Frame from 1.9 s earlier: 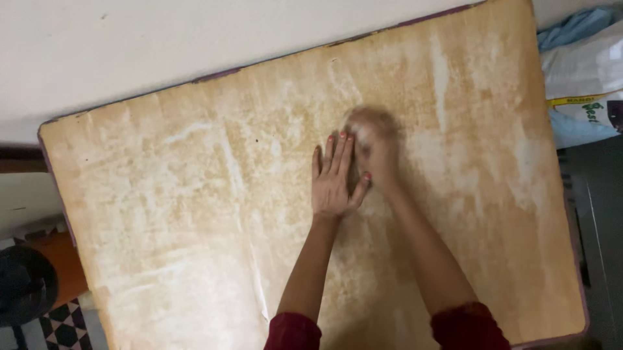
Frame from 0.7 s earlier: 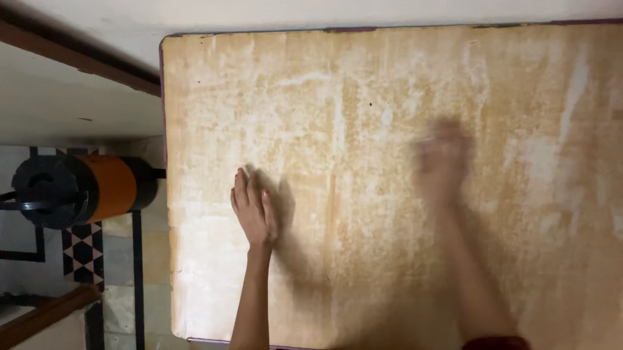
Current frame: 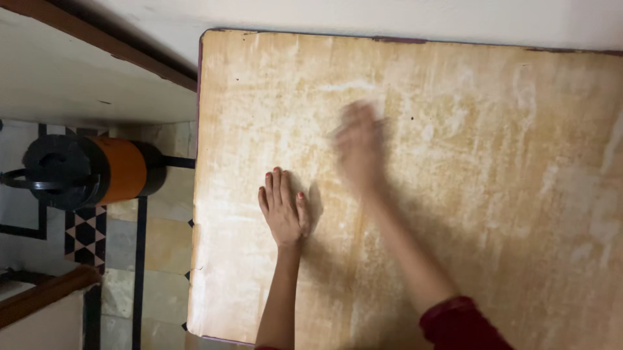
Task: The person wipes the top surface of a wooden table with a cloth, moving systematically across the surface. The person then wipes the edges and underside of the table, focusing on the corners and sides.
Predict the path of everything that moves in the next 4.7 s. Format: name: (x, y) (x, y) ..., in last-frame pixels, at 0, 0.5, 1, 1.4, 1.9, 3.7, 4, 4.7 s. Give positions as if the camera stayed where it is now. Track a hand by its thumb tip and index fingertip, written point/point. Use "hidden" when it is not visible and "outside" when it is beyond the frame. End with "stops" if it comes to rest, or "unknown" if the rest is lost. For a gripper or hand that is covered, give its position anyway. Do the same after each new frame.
small off-white wiping cloth: (355, 126) (545, 123) (439, 59) (278, 47) (213, 153) (320, 135) (504, 146) (286, 145)
left hand: (299, 194)/(283, 173) (296, 189)/(282, 169) (297, 191)/(282, 170) (298, 194)/(284, 170) (304, 197)/(291, 177) (298, 195)/(280, 173) (300, 194)/(279, 171) (268, 207)/(246, 182)
right hand: (357, 134)/(356, 120) (555, 125)/(553, 104) (425, 54)/(459, 37) (254, 54)/(275, 26) (203, 162)/(192, 141) (313, 148)/(313, 126) (509, 133)/(511, 118) (279, 154)/(275, 147)

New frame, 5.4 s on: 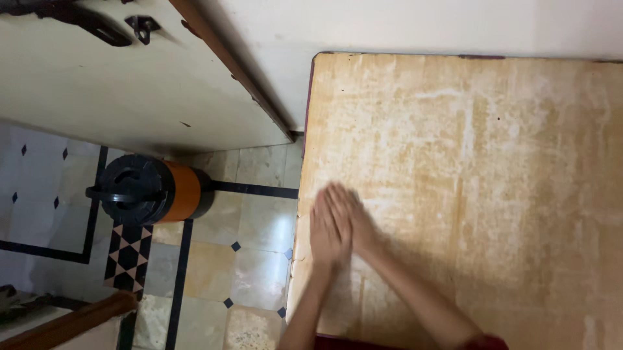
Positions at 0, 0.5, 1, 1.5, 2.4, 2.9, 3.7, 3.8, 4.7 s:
small off-white wiping cloth: hidden hidden (349, 151) (375, 241) (342, 188) (458, 164) (417, 141) (395, 134) (323, 267)
left hand: (344, 217)/(322, 195) (359, 266)/(341, 240) (351, 169)/(336, 146) (378, 263)/(359, 237) (348, 207)/(324, 187) (459, 188)/(449, 160) (375, 175)/(356, 157) (339, 168)/(316, 155) (295, 237)/(301, 225)
right hand: (326, 212)/(326, 188) (342, 264)/(340, 234) (336, 170)/(335, 142) (361, 259)/(358, 229) (331, 209)/(325, 184) (450, 178)/(446, 158) (400, 140)/(412, 117) (379, 130)/(390, 105) (322, 277)/(312, 264)

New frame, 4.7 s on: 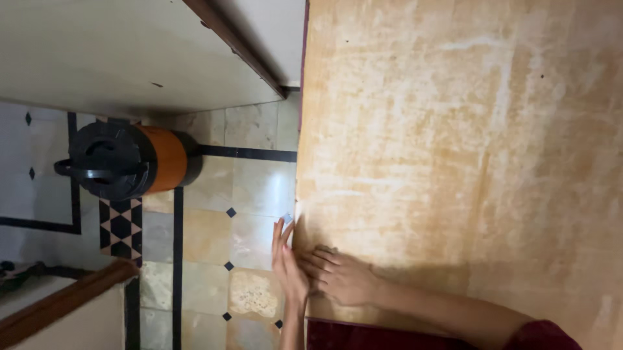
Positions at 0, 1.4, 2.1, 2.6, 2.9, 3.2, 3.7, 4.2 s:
small off-white wiping cloth: (319, 264) (590, 170) outside (397, 292) (452, 300) (571, 310) outside outside
left hand: (284, 241)/(290, 220) (483, 243)/(458, 218) (405, 321)/(402, 296) (382, 334)/(366, 300) (467, 336)/(427, 302) outside/(548, 316) outside outside
right hand: (319, 276)/(308, 263) (564, 176)/(584, 157) outside (386, 303)/(382, 279) (436, 319)/(433, 290) (555, 321)/(563, 294) outside outside

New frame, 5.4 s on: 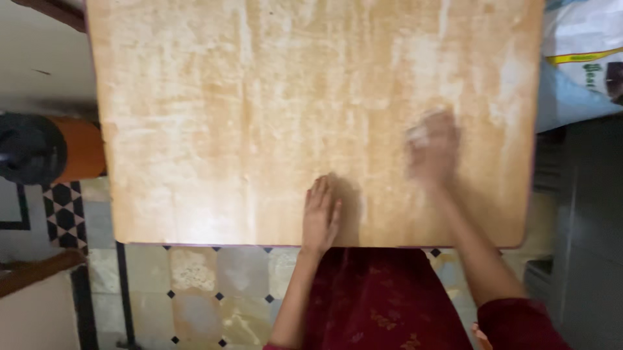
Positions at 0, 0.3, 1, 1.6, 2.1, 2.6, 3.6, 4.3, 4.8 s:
small off-white wiping cloth: (428, 134) (283, 197) (396, 147) (464, 60) (358, 176) outside outside outside outside
left hand: (337, 202)/(330, 180) (270, 195)/(265, 178) (292, 172)/(288, 157) (357, 147)/(349, 125) (350, 124)/(337, 106) (371, 97)/(356, 75) (405, 92)/(399, 69) (404, 88)/(398, 65) (401, 87)/(395, 64)
right hand: (410, 144)/(425, 126) (282, 212)/(277, 200) (391, 146)/(394, 128) (462, 56)/(461, 46) (343, 166)/(338, 152) (456, 12)/outside outside outside outside

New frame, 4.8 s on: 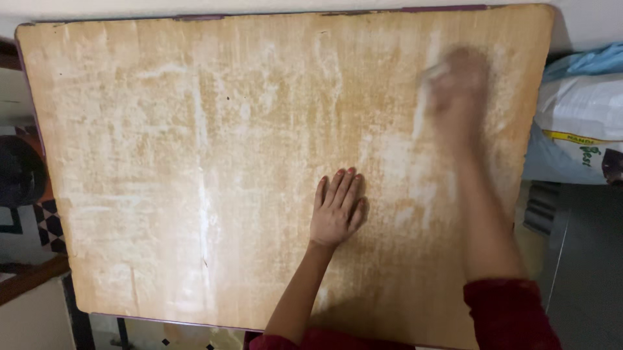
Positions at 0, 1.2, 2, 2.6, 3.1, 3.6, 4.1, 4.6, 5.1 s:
small off-white wiping cloth: (450, 73) (517, 89) (380, 164) (374, 188) (398, 155) (66, 227) (272, 232) (176, 294) (78, 275)
left hand: (362, 202)/(356, 176) (361, 204)/(352, 176) (363, 204)/(345, 172) (360, 209)/(346, 176) (176, 235)/(172, 209) (30, 289)/(49, 266) (45, 295)/(68, 275) (35, 325)/(49, 306) (45, 322)/(52, 305)
right hand: (438, 82)/(443, 67) (504, 102)/(532, 74) (373, 176)/(377, 150) (374, 200)/(377, 175) (387, 163)/(410, 149) (74, 231)/(55, 228) (271, 235)/(277, 219) (175, 298)/(165, 288) (84, 285)/(56, 284)

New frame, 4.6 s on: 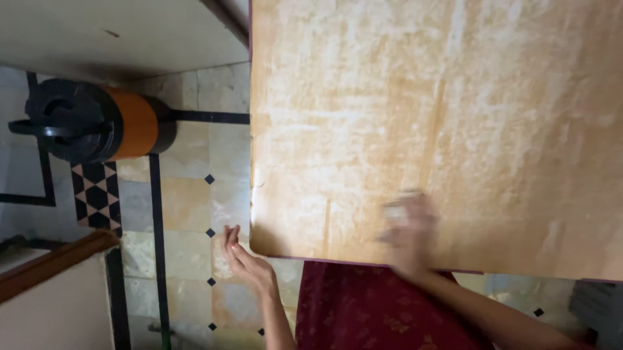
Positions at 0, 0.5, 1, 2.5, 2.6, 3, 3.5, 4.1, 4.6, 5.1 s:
small off-white wiping cloth: (404, 212) (304, 180) (620, 206) (380, 187) (422, 144) (388, 85) (326, 13) (304, 34) (469, 43) (370, 176)
left hand: (232, 243)/(231, 227) (245, 239)/(237, 225) (334, 186)/(327, 168) (329, 177)/(326, 161) (329, 177)/(324, 161) (326, 178)/(317, 160) (328, 177)/(314, 159) (327, 174)/(312, 159) (322, 172)/(312, 154) (320, 167)/(311, 155)
right hand: (397, 218)/(391, 205) (297, 197)/(291, 185) (598, 176)/(620, 160) (374, 198)/(366, 181) (410, 151)/(410, 136) (376, 92)/(377, 61) (313, 14)/outside (285, 61)/(278, 43) (471, 32)/(465, 22) (370, 182)/(353, 157)

